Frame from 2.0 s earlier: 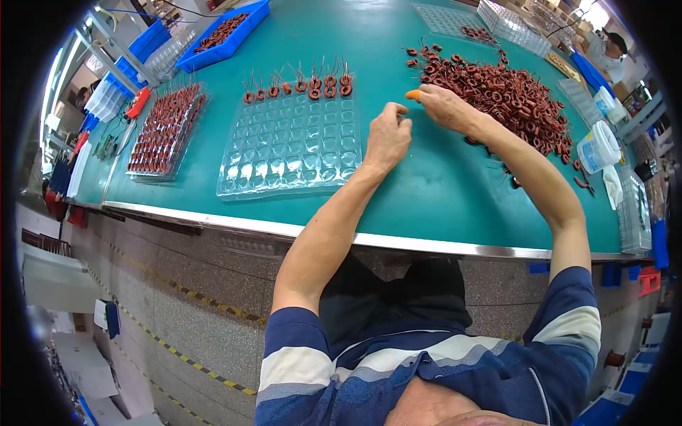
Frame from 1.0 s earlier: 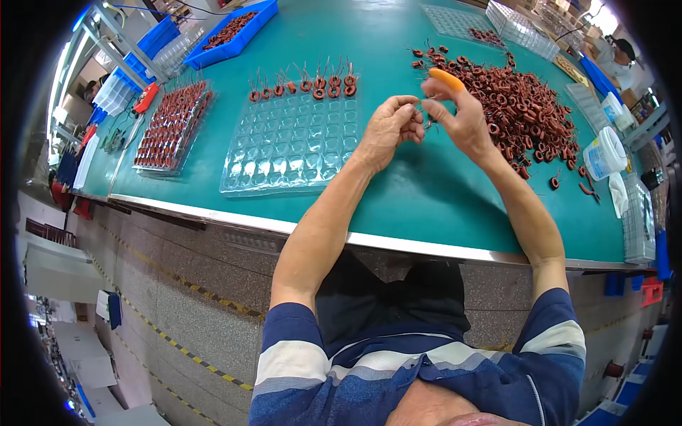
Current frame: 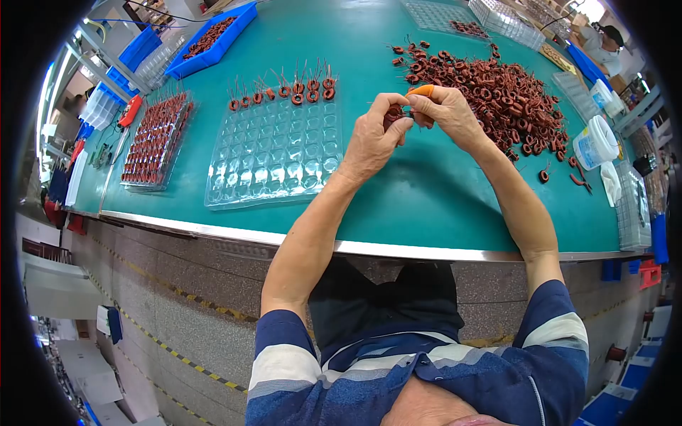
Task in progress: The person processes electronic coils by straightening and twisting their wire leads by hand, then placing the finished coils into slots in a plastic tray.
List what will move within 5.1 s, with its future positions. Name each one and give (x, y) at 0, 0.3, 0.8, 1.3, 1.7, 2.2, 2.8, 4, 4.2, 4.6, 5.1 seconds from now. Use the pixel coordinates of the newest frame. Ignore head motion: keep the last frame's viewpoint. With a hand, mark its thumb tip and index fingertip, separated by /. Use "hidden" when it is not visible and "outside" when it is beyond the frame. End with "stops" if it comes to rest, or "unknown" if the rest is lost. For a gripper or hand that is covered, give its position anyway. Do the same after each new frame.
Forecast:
red wire-wound ring coil: (393, 114) (382, 110) (373, 103) (370, 96) (373, 98) (373, 95) (397, 109) (380, 100) (396, 104) (391, 107) (373, 102)
left hand: (410, 119)/(407, 106) (398, 109)/(394, 101) (389, 103)/(387, 94) (386, 99)/(382, 86) (390, 101)/(388, 87) (390, 101)/(387, 88) (410, 117)/(412, 103) (393, 105)/(395, 94) (386, 98)/(402, 106) (390, 99)/(403, 103) (382, 95)/(389, 98)
right hand: (412, 97)/(407, 106) (401, 109)/(408, 106) (413, 87)/(401, 92) (415, 104)/(408, 93) (419, 84)/(409, 97) (420, 83)/(411, 94) (417, 101)/(422, 108) (422, 87)/(418, 87) (420, 93)/(416, 82) (419, 94)/(411, 97) (430, 75)/(429, 90)

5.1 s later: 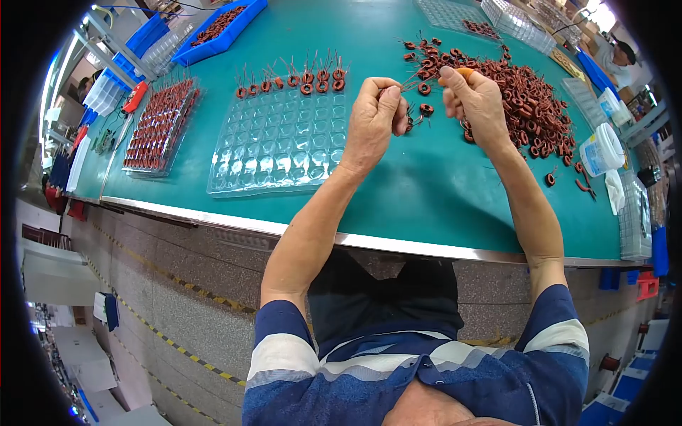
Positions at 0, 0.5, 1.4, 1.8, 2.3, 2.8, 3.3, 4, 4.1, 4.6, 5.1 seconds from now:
red wire-wound ring coil: (386, 94) (416, 113) (394, 99) (399, 98) hidden hidden hidden (399, 105) (406, 98) (284, 80) (291, 91)
left hand: (396, 87)/(402, 91) (426, 123)/(418, 110) (401, 94)/(413, 93) (397, 92)/(410, 94) (398, 94)/(404, 92) (399, 94)/(407, 96) (405, 98)/(412, 98) (411, 103)/(408, 96) (415, 107)/(410, 96) (413, 135)/(415, 110) (377, 98)/(378, 85)
right hand: (444, 71)/(442, 85) (426, 100)/(431, 113) (419, 91)/(414, 96) (434, 71)/(421, 74) (422, 86)/(429, 72) (417, 93)/(429, 83) (416, 93)/(427, 82) (419, 93)/(419, 86) (430, 87)/(428, 81) (282, 62)/(284, 60) (360, 71)/(358, 58)

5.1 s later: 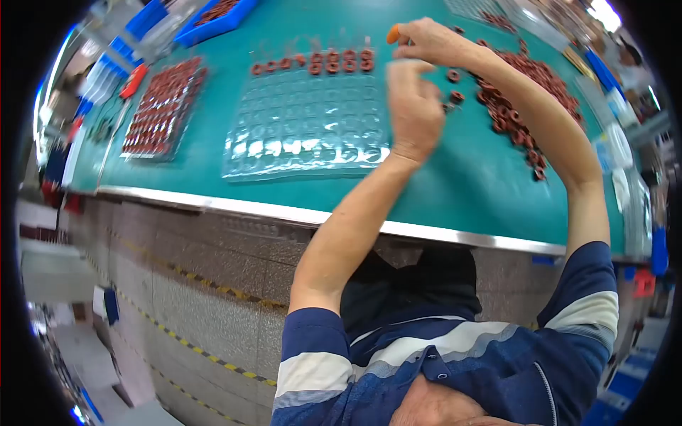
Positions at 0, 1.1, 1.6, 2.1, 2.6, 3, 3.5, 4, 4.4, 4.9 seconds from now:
red wire-wound ring coil: hidden (455, 96) (445, 88) (446, 86) (453, 95) (458, 96) (447, 91) (452, 92) (450, 90) (447, 84)
red wire-wound ring coil: hidden (468, 112) (472, 127) (476, 143) stops
left hand: (422, 82)/(425, 68) (453, 92)/(455, 87) (440, 80)/(444, 78) (445, 83)/(446, 73) (461, 97)/(457, 87) (471, 102)/(466, 91) (452, 91)/(451, 77) (464, 98)/(465, 87) (458, 92)/(457, 82) (463, 89)/(460, 78)
right hand: (397, 53)/(393, 39) (487, 73)/(466, 73) (454, 109)/(453, 69) (468, 100)/(464, 81) (470, 79)/(461, 88) (469, 79)/(459, 86) (457, 99)/(467, 101) (480, 83)/(472, 90) (466, 102)/(465, 97) (478, 79)/(465, 78)

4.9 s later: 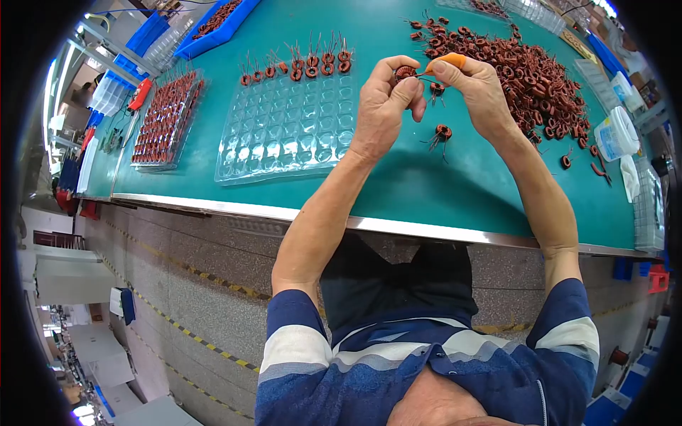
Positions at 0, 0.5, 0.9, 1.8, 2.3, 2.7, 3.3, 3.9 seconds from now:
red wire-wound ring coil: (404, 76) (403, 72) (402, 71) (420, 81) (409, 80) (390, 74) (423, 93) (413, 78)
left hand: (416, 77)/(417, 67) (414, 77)/(414, 61) (416, 75)/(416, 61) (417, 75)/(429, 78) (420, 78)/(425, 78) (399, 68)/(408, 72) (435, 100)/(430, 83) (412, 75)/(421, 70)
right hand: (437, 66)/(428, 66) (445, 55)/(436, 49) (429, 68)/(423, 80) (446, 66)/(439, 58) (437, 69)/(439, 68) (449, 49)/(448, 63) (440, 80)/(445, 91) (436, 68)/(434, 72)

